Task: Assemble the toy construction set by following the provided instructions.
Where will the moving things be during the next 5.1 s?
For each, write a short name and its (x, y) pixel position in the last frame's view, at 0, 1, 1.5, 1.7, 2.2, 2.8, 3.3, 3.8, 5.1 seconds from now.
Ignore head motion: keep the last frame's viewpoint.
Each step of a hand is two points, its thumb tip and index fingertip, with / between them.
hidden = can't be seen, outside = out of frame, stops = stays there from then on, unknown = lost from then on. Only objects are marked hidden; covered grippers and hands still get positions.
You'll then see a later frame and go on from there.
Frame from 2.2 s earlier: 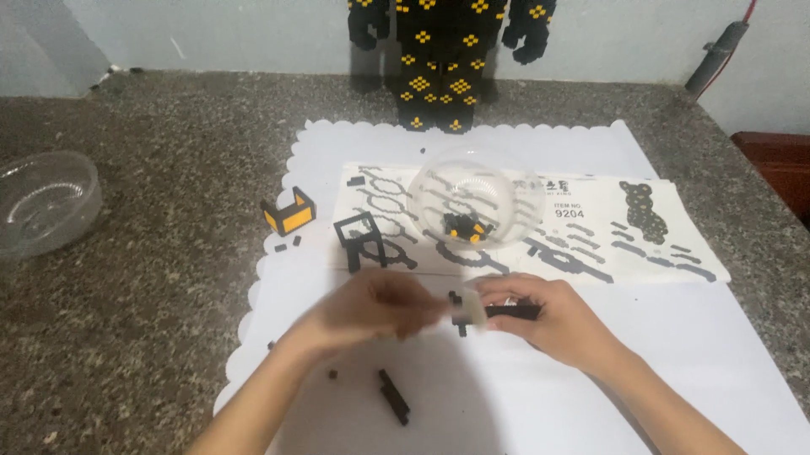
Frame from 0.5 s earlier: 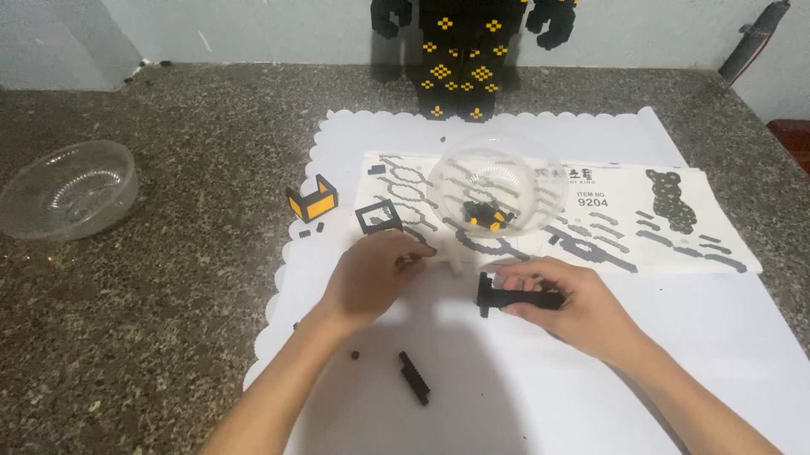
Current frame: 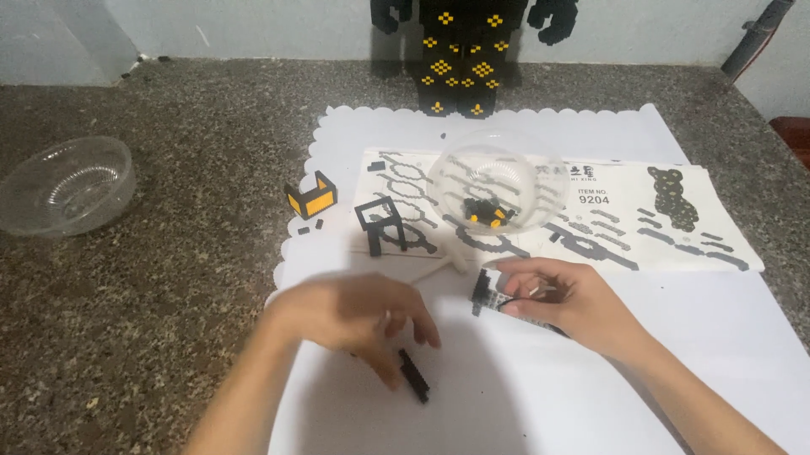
long black T-shaped brick assembly: (513, 306) hidden hidden hidden (497, 303) stops
narrow black brick strip: (414, 377) (497, 302) (497, 284) (497, 288) (428, 252) hidden hidden hidden hidden
left hand: (392, 391)/(428, 347) (504, 314)/(499, 302) (488, 300)/(486, 293) (491, 301)/(484, 304) (442, 257)/(435, 243) (497, 297)/(501, 286) (466, 272)/(463, 273) (463, 272)/(467, 271) (456, 277)/(480, 264)
right hand: (506, 310)/(493, 275) (516, 307)/(509, 295) (511, 296)/(500, 271) (510, 296)/(496, 276) (524, 282)/(514, 260) (511, 297)/(513, 272) (490, 310)/(483, 283) (492, 313)/(483, 281) (500, 315)/(493, 310)

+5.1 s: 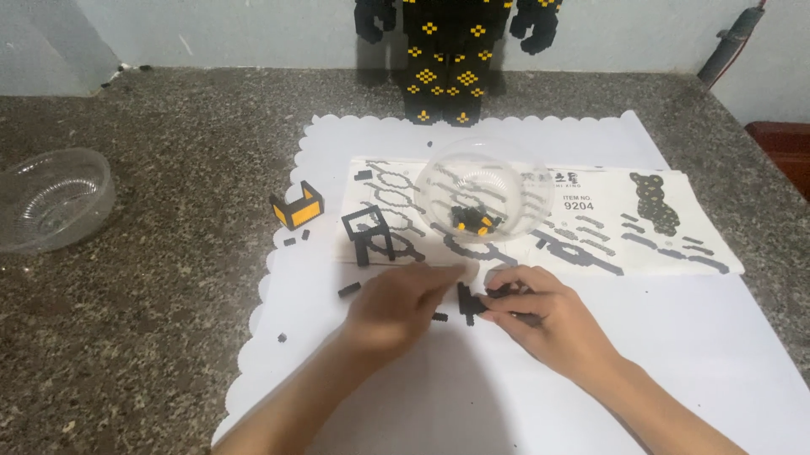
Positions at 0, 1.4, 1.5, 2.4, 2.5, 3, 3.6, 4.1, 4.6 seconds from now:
long black T-shaped brick assembly: (491, 305) (518, 304) (518, 307) (503, 315) (502, 315) (505, 320) (503, 318) (497, 310) (492, 314)
left hand: (444, 280)/(467, 267) (437, 314)/(439, 313) (438, 314)/(438, 313) (453, 298)/(457, 298) (453, 300)/(457, 300) (457, 304)/(458, 298) (457, 304)/(459, 298) (454, 299)/(459, 296) (324, 226)/(329, 228)
right hand: (488, 317)/(481, 312) (501, 301)/(508, 256) (501, 304)/(501, 262) (492, 307)/(486, 271) (495, 295)/(492, 256) (502, 279)/(498, 257) (500, 289)/(504, 242) (489, 320)/(480, 290) (485, 326)/(478, 287)

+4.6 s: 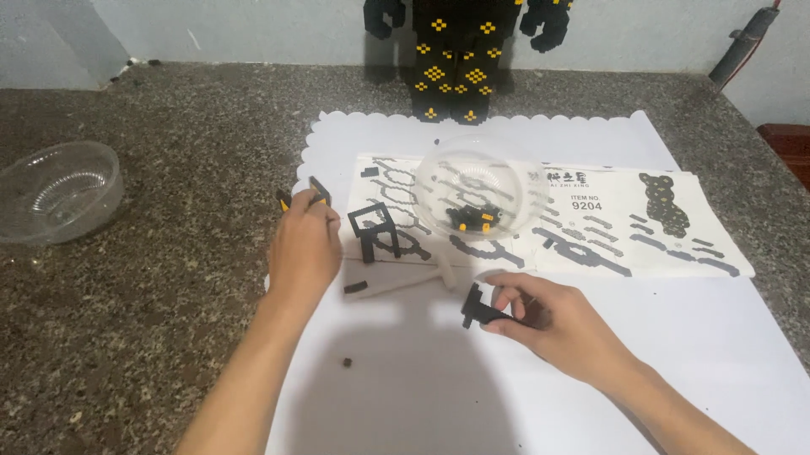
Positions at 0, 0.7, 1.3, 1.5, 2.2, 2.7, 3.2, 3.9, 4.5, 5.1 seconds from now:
long black T-shaped brick assembly: (496, 316) (497, 320) (496, 319) (497, 318) (518, 315) (521, 313) stops
black and yellow U-shaped brick assembly: (304, 198) (405, 246) (401, 241) (400, 238) (412, 233) stops
left hand: (329, 225)/(334, 228) (381, 215)/(386, 226) (384, 223)/(393, 239) (376, 220)/(390, 239) (456, 280)/(466, 269) (473, 298)/(477, 275) (471, 298)/(475, 281) (440, 282)/(454, 275) (475, 292)/(478, 280) (472, 291)/(472, 270)
right hand: (489, 329)/(482, 289) (488, 330)/(482, 295) (490, 332)/(484, 298) (490, 331)/(483, 296) (505, 314)/(497, 286) (506, 307)/(495, 277) (509, 302)/(498, 279) (512, 296)/(499, 277) (507, 300)/(492, 280) (511, 295)/(500, 280)

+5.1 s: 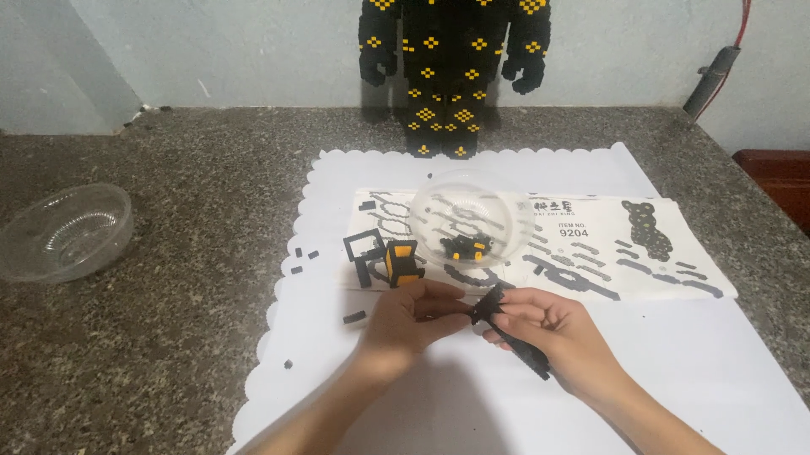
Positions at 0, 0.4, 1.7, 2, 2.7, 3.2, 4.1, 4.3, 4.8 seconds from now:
left hand: (461, 318)/(461, 297) (470, 322)/(460, 296) (473, 318)/(463, 292) (476, 319)/(469, 295) (479, 336)/(474, 310) (485, 332)/(478, 317) (477, 333)/(473, 319) (478, 334)/(488, 321) (471, 340)/(479, 320)

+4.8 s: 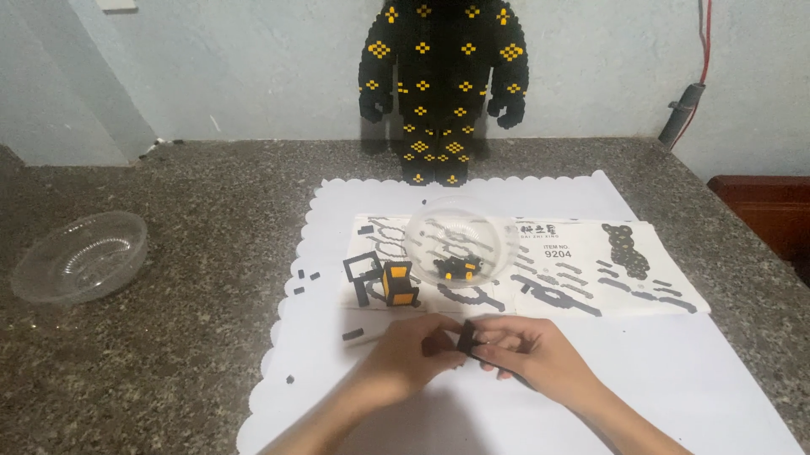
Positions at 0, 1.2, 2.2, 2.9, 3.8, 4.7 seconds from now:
small white plastic hammer: hidden (451, 341) (450, 354) (448, 341) hidden (377, 316)
long black T-shaped brick assembly: (494, 355) (493, 353) (495, 352) (493, 353) (469, 305) (469, 295)
left hand: (458, 358)/(467, 339) (450, 348)/(458, 341) (459, 357)/(466, 365) (448, 348)/(454, 339) (444, 325)/(437, 316) (458, 342)/(461, 312)
right hand: (478, 351)/(467, 330) (482, 365)/(480, 335) (484, 366)/(483, 344) (484, 363)/(477, 336) (493, 325)/(521, 262) (488, 344)/(483, 323)

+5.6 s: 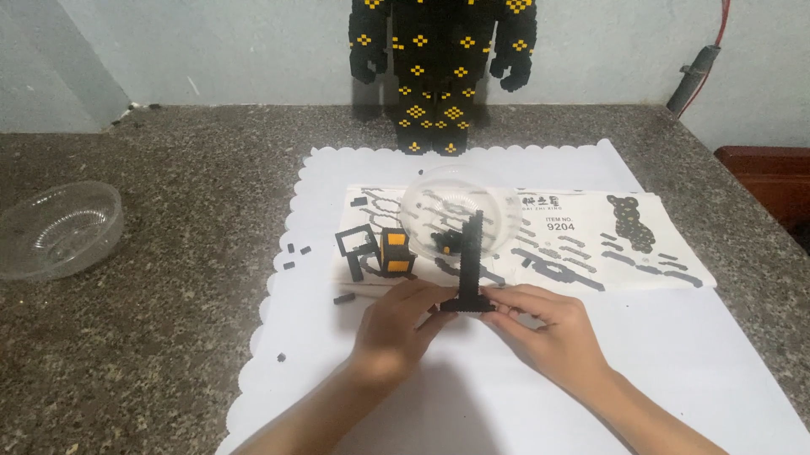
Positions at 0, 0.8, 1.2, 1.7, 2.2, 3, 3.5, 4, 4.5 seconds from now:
long black T-shaped brick assembly: (470, 268) (475, 271) (495, 271) (532, 251) (532, 257) (474, 301) (489, 329) (490, 335) (485, 326)
left hand: (450, 313)/(456, 295) (452, 319)/(456, 305) (454, 318)/(469, 297) (376, 255)/(383, 258) (470, 343)/(479, 309) (448, 294)/(449, 281) (460, 307)/(466, 292) (472, 321)/(478, 300) (469, 324)/(480, 318)
right hand: (486, 318)/(483, 294) (486, 320)/(481, 297) (491, 316)/(480, 306) (516, 284)/(510, 271) (510, 278)/(536, 292) (490, 321)/(476, 330) (477, 337)/(473, 325) (484, 331)/(471, 335) (482, 333)/(481, 358)

